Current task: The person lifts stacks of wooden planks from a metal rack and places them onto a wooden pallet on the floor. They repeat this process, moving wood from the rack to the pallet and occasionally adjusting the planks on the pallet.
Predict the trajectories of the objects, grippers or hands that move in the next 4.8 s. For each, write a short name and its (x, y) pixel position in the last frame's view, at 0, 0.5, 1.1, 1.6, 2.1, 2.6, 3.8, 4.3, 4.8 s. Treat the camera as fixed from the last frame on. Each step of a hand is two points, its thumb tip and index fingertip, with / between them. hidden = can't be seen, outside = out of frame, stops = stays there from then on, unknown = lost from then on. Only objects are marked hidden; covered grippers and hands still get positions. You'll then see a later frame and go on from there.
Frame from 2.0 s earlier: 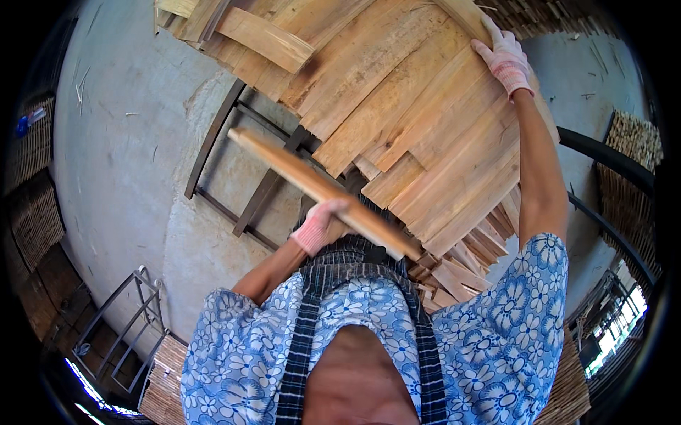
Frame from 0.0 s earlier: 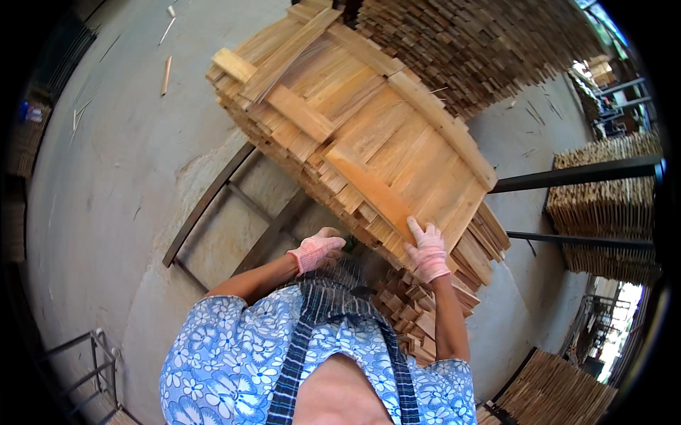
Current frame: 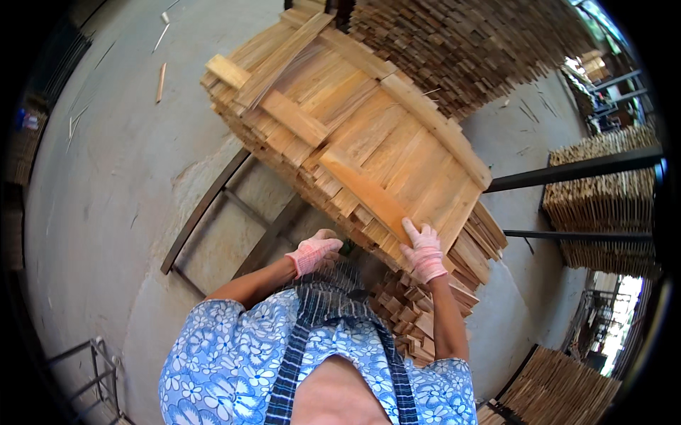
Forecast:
orange-brown wooden plank: (372, 198) (400, 217) (381, 180) stops
bundle of wooden planks: hidden (472, 250) (472, 250) (470, 247) (470, 250) (466, 251) (469, 273) (481, 277) (489, 207)
left hand: (338, 244)/(338, 237) (359, 264)/(360, 253) (464, 268)/(467, 256) (454, 221)/(442, 204) (451, 220)/(437, 203) (448, 235)/(435, 217) (460, 280)/(438, 277) (481, 280)/(460, 285) (450, 231)/(422, 218)
right hand: (402, 249)/(405, 221) (391, 240)/(394, 216) (423, 267)/(424, 269) (454, 253)/(445, 269) (462, 259)/(452, 270) (445, 246)/(435, 262) (452, 294)/(440, 285) (479, 303)/(469, 294) (467, 261)/(468, 252)

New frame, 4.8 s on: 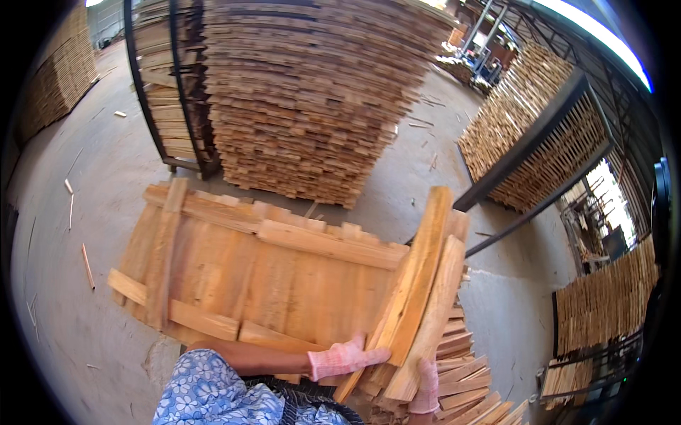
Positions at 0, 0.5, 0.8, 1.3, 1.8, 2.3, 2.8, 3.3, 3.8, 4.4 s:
brown wooden plank: (164, 253) (164, 253) (164, 253) (164, 253) (164, 253) (164, 253) (164, 253) (176, 243) (181, 243) (186, 254)
bundle of wooden planks: (417, 297) (311, 280) (295, 284) (305, 291) (313, 284) (284, 286) (326, 287) (309, 274) (332, 297) (332, 297)
left hand: (389, 352)/(361, 341) (289, 350)/(286, 331) (261, 321)/(240, 287) (287, 274)/(267, 246) (155, 266)/(149, 235) (156, 261)/(153, 234) (162, 258)/(158, 231) (190, 275)/(180, 245) (191, 264)/(187, 241) (165, 244)/(156, 230)
right hand: (421, 359)/(422, 341) (330, 338)/(351, 316) (313, 311)/(343, 291) (322, 317)/(355, 294) (297, 328)/(325, 302) (238, 293)/(267, 271) (291, 281)/(313, 253) (263, 276)/(296, 244) (206, 260)/(239, 242) (213, 270)/(244, 249)

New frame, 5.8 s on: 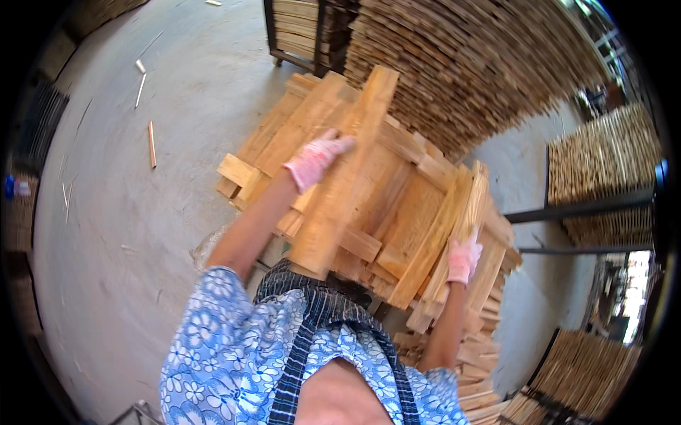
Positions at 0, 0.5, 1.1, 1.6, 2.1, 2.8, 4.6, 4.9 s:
orange-brown wooden plank: (431, 296) (431, 296) (431, 296) (431, 296) (431, 296) (431, 296) (398, 292) (441, 297)
bundle of wooden planks: (447, 239) (465, 248) (465, 248) (484, 266) (506, 284) (499, 284) hidden hidden
left hand: (354, 143)/(343, 136) (286, 125)/(281, 115) (285, 124)/(270, 120) (437, 238)/(438, 213) (472, 253)/(470, 219) (424, 217)/(429, 188) (317, 278)/(339, 262) (425, 264)/(432, 251)
right hand: (450, 238)/(476, 226) (381, 204)/(411, 192) (355, 185)/(374, 176) (485, 247)/(500, 239) (490, 269)/(508, 262) (487, 271)/(509, 258) (417, 312)/(431, 283) (473, 289)/(487, 274)

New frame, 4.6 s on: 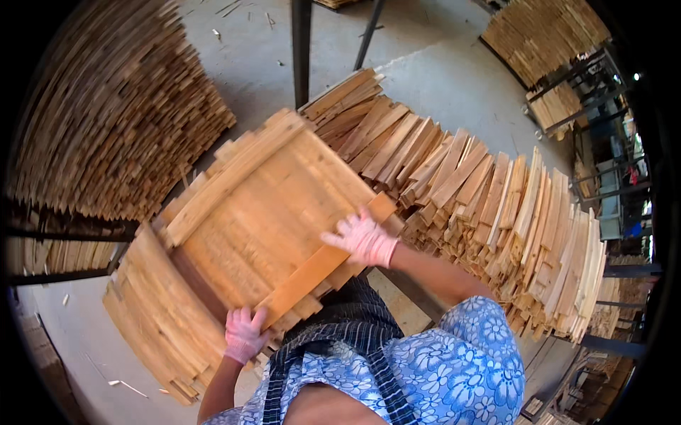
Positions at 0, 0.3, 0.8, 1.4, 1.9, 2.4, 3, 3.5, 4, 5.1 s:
orange-brown wooden plank: (319, 266) (281, 285) stops
bundle of wooden planks: (402, 149) (402, 149) (386, 150) (391, 154) (397, 145) (416, 155) (420, 151) (308, 166) (279, 207) (280, 194)
left hand: (268, 330)/(261, 307) (284, 248)/(278, 231) (353, 181)/(343, 176) (374, 178)/(351, 181) (385, 154)/(374, 165) (415, 168)/(395, 176) (429, 157)/(398, 157) (345, 231)/(304, 214) (266, 218)/(253, 222) (160, 295)/(148, 284)
right hand: (347, 260)/(323, 234) (352, 194)/(350, 167) (380, 169)/(396, 170) (385, 164)/(405, 176) (405, 151)/(415, 161) (434, 159)/(420, 170) (444, 157)/(423, 163) (363, 202)/(346, 167) (304, 193)/(322, 163) (253, 170)/(257, 158)

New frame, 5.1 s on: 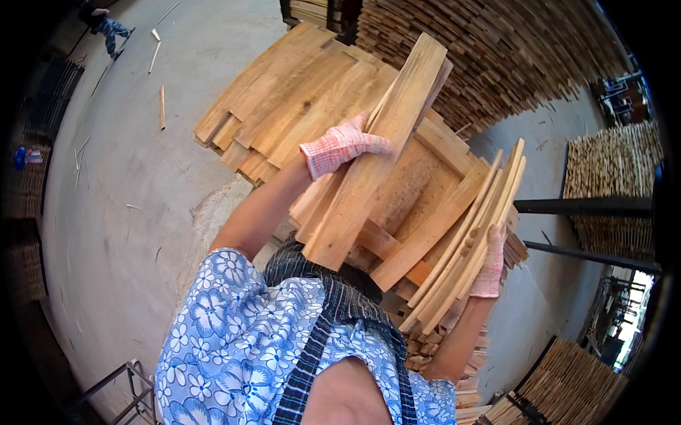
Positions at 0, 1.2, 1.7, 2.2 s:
bundle of wooden planks: (468, 239) (475, 244) (482, 260) (485, 258)
small bunch of wooden planks: (375, 154) (322, 128) (319, 127) (324, 134)
left hand: (392, 148)/(372, 117) (322, 144)/(316, 105) (319, 140)/(323, 96) (325, 145)/(326, 102)
right hand: (495, 225)/(491, 216) (489, 244)/(491, 240) (505, 256)/(495, 253) (491, 258)/(514, 263)

